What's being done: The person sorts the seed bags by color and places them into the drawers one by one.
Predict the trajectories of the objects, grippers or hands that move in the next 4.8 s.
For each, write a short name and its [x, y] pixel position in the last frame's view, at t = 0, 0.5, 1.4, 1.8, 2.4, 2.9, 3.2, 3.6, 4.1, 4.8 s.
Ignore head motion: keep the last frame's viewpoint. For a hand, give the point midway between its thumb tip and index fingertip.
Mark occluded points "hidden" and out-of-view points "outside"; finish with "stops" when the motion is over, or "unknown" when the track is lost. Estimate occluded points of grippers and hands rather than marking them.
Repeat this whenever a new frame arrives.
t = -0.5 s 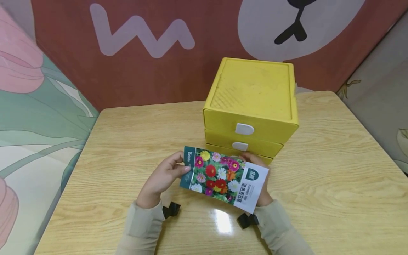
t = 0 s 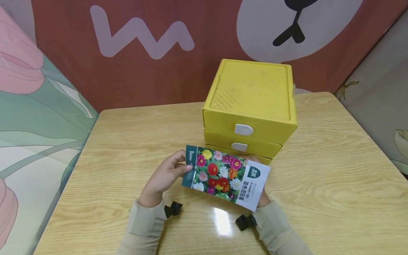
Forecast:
teal seed bag with multicolored flowers: [225, 176] [226, 171] [228, 166] [228, 162] [229, 157] [233, 155] [234, 155] [234, 155] [235, 157] [235, 159]
yellow drawer with white handle: [246, 156] [255, 160] [269, 166] [268, 171] [267, 177] [232, 177] [232, 179] [229, 180] [229, 183] [228, 184]
left hand: [194, 164] [194, 160] [197, 156] [197, 153] [198, 148] [202, 147] [202, 147] [203, 147] [205, 150] [205, 153]
right hand: [241, 166] [249, 174] [242, 174] [244, 169] [241, 175] [239, 182] [237, 185] [234, 187] [233, 191] [230, 195]

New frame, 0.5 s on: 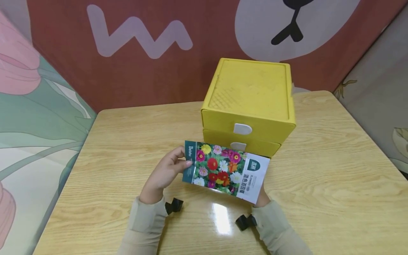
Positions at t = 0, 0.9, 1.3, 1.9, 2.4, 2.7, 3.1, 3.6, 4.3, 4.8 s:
teal seed bag with multicolored flowers: [225, 171] [227, 165] [227, 162] [228, 156] [232, 155] [233, 155] [233, 155] [234, 157] [234, 159] [233, 161]
yellow drawer with white handle: [254, 159] [268, 165] [268, 170] [266, 176] [232, 177] [231, 179] [229, 180] [228, 182] stops
left hand: [193, 160] [196, 156] [196, 153] [196, 148] [201, 147] [201, 147] [202, 147] [204, 150] [204, 152] [205, 154]
right hand: [249, 173] [241, 173] [243, 168] [240, 175] [238, 182] [237, 185] [233, 187] [233, 191] [229, 195] [270, 160]

